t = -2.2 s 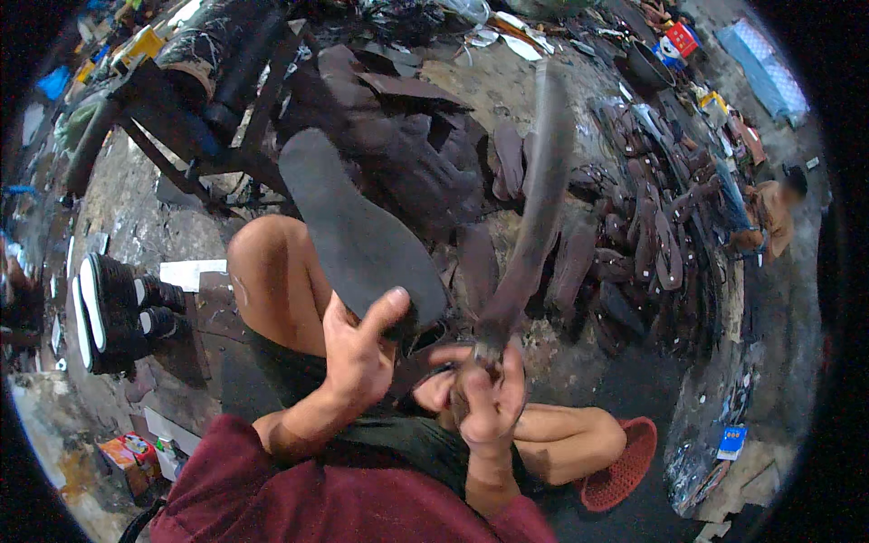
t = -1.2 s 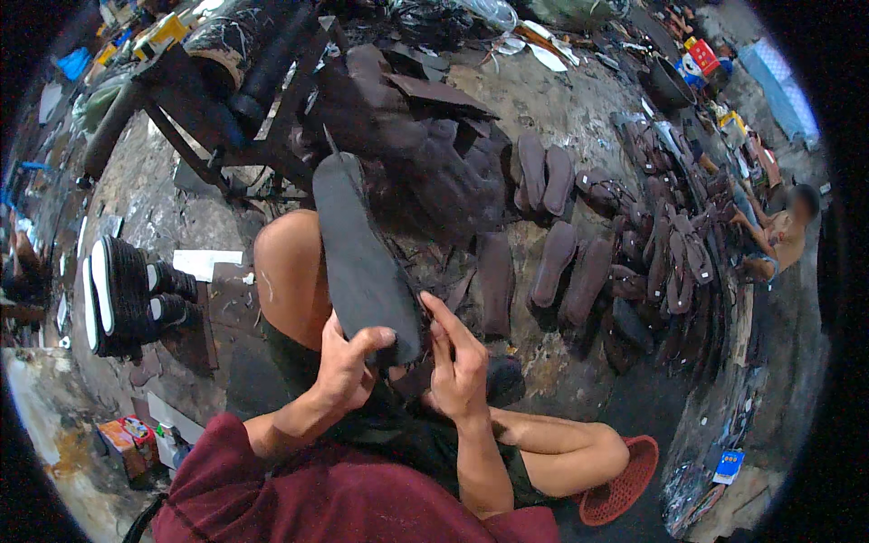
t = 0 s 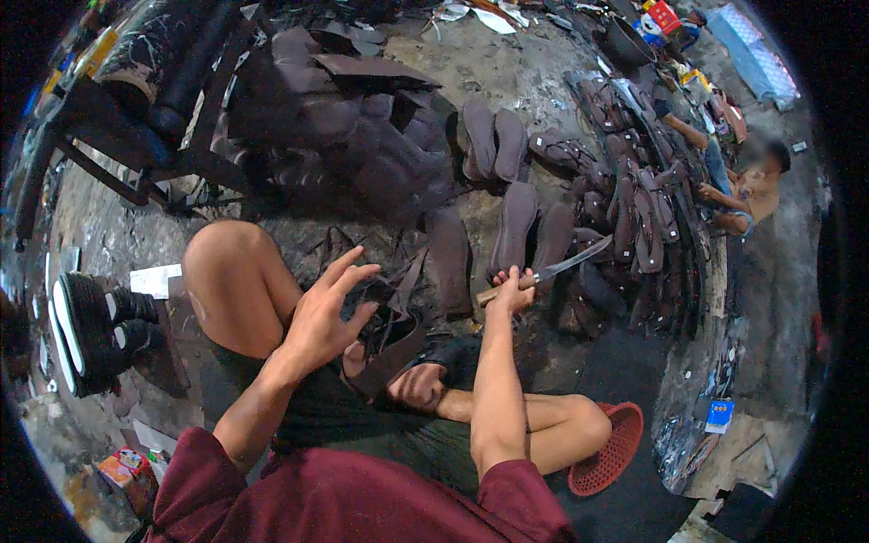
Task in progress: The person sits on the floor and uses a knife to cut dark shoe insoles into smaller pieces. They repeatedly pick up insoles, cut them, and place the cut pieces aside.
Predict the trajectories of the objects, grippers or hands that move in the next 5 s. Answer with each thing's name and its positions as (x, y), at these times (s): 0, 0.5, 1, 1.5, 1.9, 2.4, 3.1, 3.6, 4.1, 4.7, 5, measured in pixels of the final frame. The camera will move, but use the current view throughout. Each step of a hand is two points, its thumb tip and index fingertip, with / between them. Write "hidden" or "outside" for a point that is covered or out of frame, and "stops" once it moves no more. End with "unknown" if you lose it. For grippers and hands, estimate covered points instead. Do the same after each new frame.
long curved knife with wooden handle: (550, 271) (462, 236) (397, 350) (362, 349) (326, 335) (365, 365) (406, 392) (382, 326) (277, 202) (368, 380) (341, 350)
dark brown and grey insole: (447, 261) (422, 242) (203, 422) (183, 411) (160, 460) (330, 452) (302, 344) (291, 350) (251, 352) (207, 421) (176, 480)
left hand: (370, 307)/(374, 269) (367, 284)/(339, 227) (277, 319)/(292, 302) (287, 336)/(303, 322) (327, 383)/(333, 362) (342, 328)/(386, 341) (350, 295)/(349, 263) (341, 362)/(322, 304) (341, 388)/(323, 317) (289, 333)/(312, 329) (313, 375)/(322, 354)
right hand: (515, 268)/(525, 268) (422, 299)/(444, 284) (437, 408)/(434, 381) (403, 401)/(397, 377) (425, 369)/(400, 338) (469, 358)/(459, 331) (441, 413)/(455, 389) (418, 387)/(412, 354) (337, 281)/(331, 240) (414, 421)/(409, 401) (419, 404)/(409, 375)

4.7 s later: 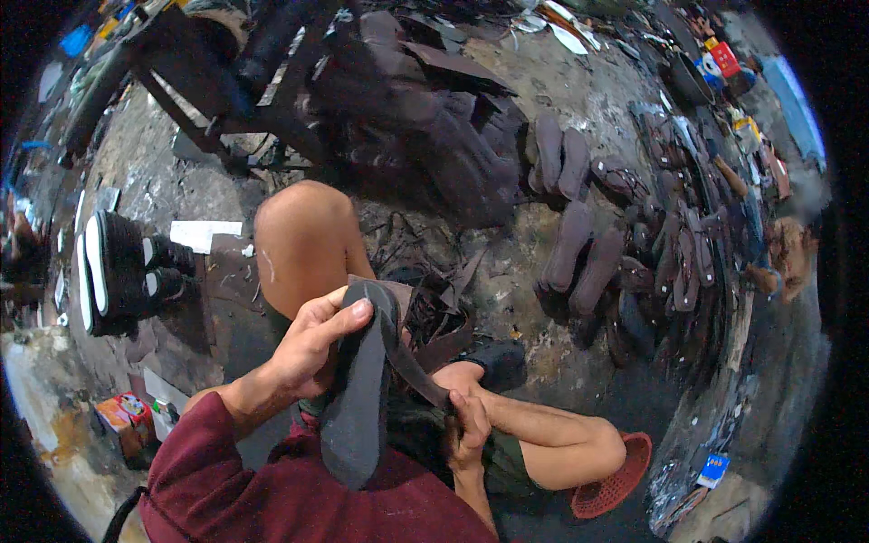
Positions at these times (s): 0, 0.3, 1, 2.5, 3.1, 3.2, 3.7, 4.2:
long curved knife with wooden handle: (411, 367) (403, 332) (560, 228) (415, 313) (522, 195) (555, 239) (590, 280) (626, 311)
dark brown and grey insole: (360, 383) (370, 402) (411, 265) (376, 271) (359, 236) (372, 216) (513, 207) (595, 268)
left hand: (364, 306)/(384, 306) (388, 351)/(395, 331) (445, 317)/(452, 263) (390, 336)/(403, 315) (326, 278)/(413, 237) (335, 243)/(429, 220) (457, 266)/(438, 228) (476, 275)/(475, 250)
right hand: (449, 414)/(449, 393) (469, 395)/(468, 366) (543, 348)/(549, 307) (452, 371)/(451, 348) (500, 271)/(507, 240) (482, 307)/(491, 283) (518, 286)/(530, 276) (593, 306)/(600, 305)

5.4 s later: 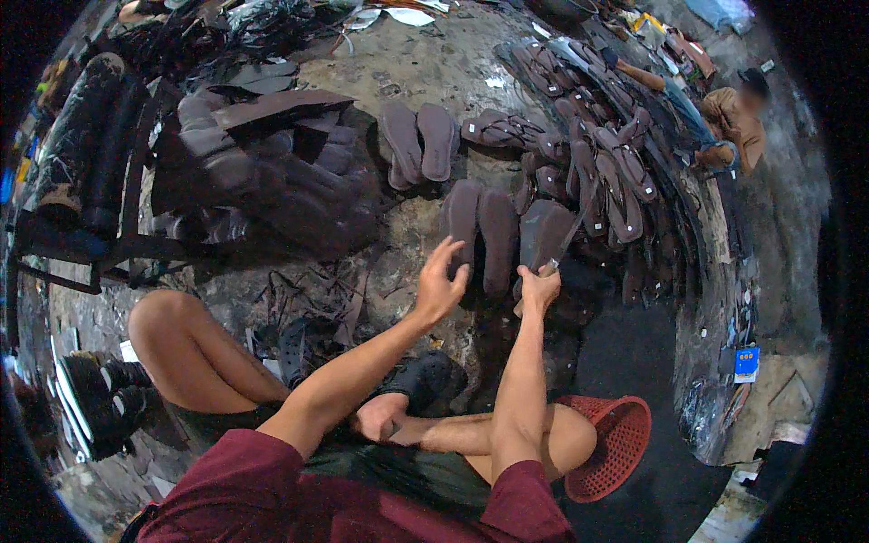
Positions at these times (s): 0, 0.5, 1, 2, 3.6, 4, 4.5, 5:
long curved knife with wooden handle: (559, 252) (573, 231) (511, 257) (458, 157) (234, 97) (425, 49) (409, 323) (353, 416)
dark brown and grey insole: (462, 224) (462, 224) (415, 226) (395, 149) stops
dark brown and grey insole: (542, 238) (552, 211) (505, 237) (433, 140) stops
dark brown and grey insole: hidden hidden hidden hidden (285, 118) (244, 212) (217, 324) (217, 348)
dark brown and grey insole: hidden hidden hidden hidden (316, 102) (368, 176) (275, 263) (284, 289)
left hand: (464, 268)/(458, 243) (501, 251)/(483, 219) (390, 253)/(438, 230) (366, 187)/(388, 185) (335, 234)/(331, 228) (184, 270)/(226, 247) (212, 317)/(207, 295) (211, 337)/(209, 315)
right hand: (524, 267)/(542, 271) (534, 252)/(553, 255) (482, 261)/(505, 258) (415, 190)/(440, 196) (266, 129)/(267, 117) (343, 138)/(388, 163) (399, 421)/(408, 386) (397, 471)/(394, 452)

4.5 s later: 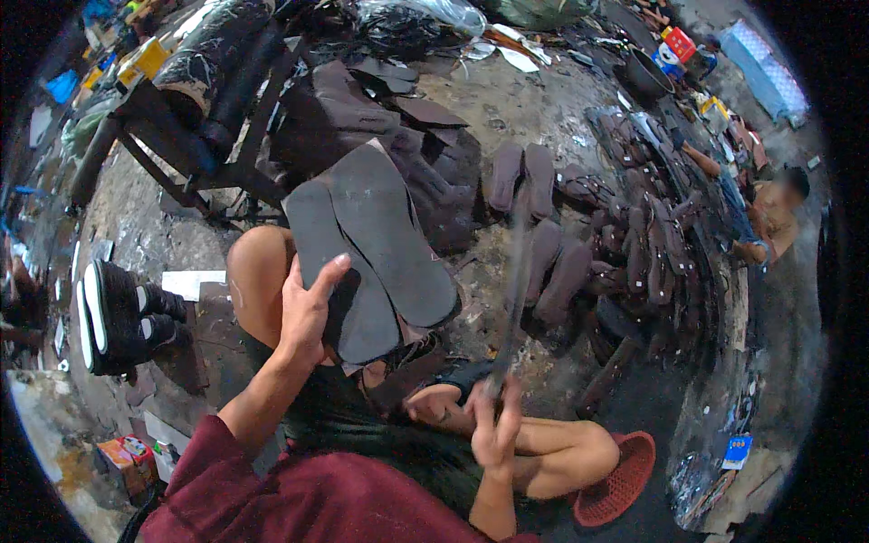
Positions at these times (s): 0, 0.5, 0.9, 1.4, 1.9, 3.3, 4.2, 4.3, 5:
long curved knife with wooden handle: (511, 312) (421, 393) (405, 365) (355, 284) (361, 165) (382, 323) (389, 359) (377, 350) (447, 220)
dark brown and grey insole: (339, 271) (335, 293) (332, 296) (332, 301) (345, 301) (344, 412) (323, 265) (317, 268) (326, 273)
dark brown and grey insole: (394, 238) (401, 263) (403, 272) (406, 277) (436, 238) stops
left hand: (345, 262)/(331, 244) (345, 278)/(327, 262) (344, 295)/(328, 274) (347, 303)/(327, 278) (336, 294)/(332, 278) (375, 356)/(392, 361) (347, 322)/(348, 306) (344, 328)/(349, 306) (349, 323)/(346, 298)
right hand: (482, 394)/(495, 366) (451, 450)/(452, 432) (419, 394)/(418, 383) (393, 356)/(395, 334) (368, 246)/(379, 213) (424, 333)/(392, 306) (440, 421)/(438, 391) (433, 410)/(429, 379) (403, 325)/(434, 274)

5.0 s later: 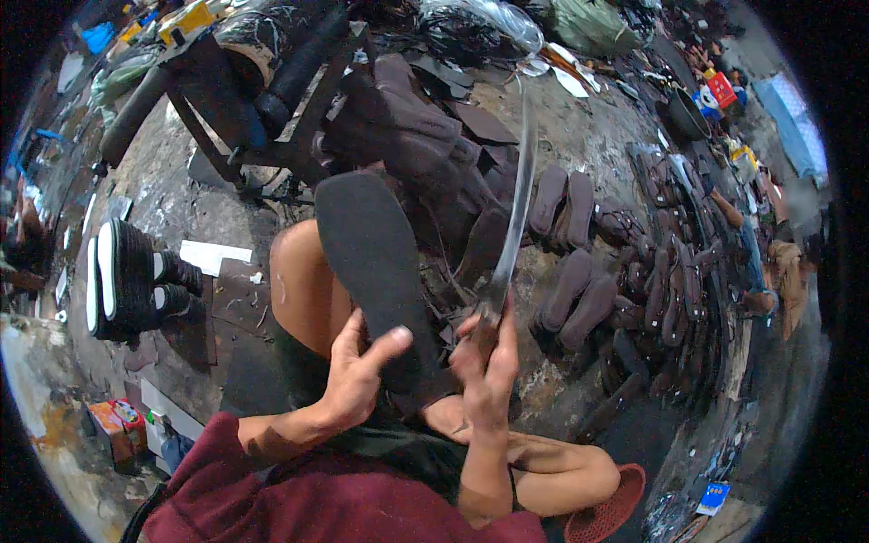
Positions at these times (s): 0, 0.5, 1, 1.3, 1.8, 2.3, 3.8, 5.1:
long curved knife with wooden handle: (511, 244) (418, 390) (384, 336) (343, 323) (322, 326) (536, 305) (559, 321) (481, 257)
dark brown and grey insole: (380, 278) (352, 392) (354, 402) (353, 397) (357, 408) (288, 231) (394, 304) (572, 288)
left hand: (401, 335)/(395, 306) (358, 310)/(369, 310) (368, 339)/(374, 322) (350, 346)/(359, 322) (370, 360)/(377, 340) (347, 270)/(336, 245) (379, 278)/(402, 254) (425, 247)/(436, 210)
right hand: (453, 342)/(487, 295) (460, 444)/(456, 424) (455, 395)/(454, 364) (440, 379)/(433, 342) (439, 360)/(412, 317) (520, 396)/(521, 360) (468, 417)/(492, 366) (457, 268)/(474, 278)

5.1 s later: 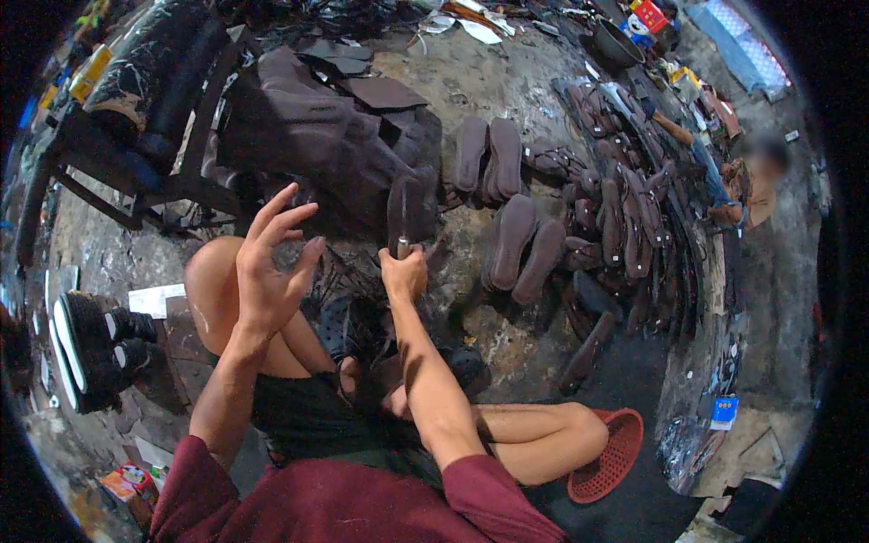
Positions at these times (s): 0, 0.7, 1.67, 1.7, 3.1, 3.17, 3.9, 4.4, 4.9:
long curved knife with wooden handle: (403, 231) (413, 411) (286, 361) (280, 368) (327, 313) (312, 308) (273, 344) (361, 387) (324, 392)
dark brown and grey insole: (403, 214) (220, 443) (230, 456) (238, 459) (268, 340) (262, 346) (258, 426) (268, 449) (326, 482)
left hand: (313, 244)/(311, 204) (245, 345)/(269, 337) (308, 399)/(315, 378) (315, 404)/(322, 379) (328, 370)/(317, 332) (326, 379)/(314, 336) (281, 337)/(294, 322) (319, 394)/(328, 379) (404, 413)/(406, 394)
right hand: (381, 249)/(402, 254) (414, 428)/(412, 404) (395, 380)/(355, 355) (395, 378)/(353, 355) (397, 378)/(381, 348) (384, 371)/(366, 340) (355, 385)/(340, 363) (417, 436)/(414, 412) (447, 389)/(402, 370)

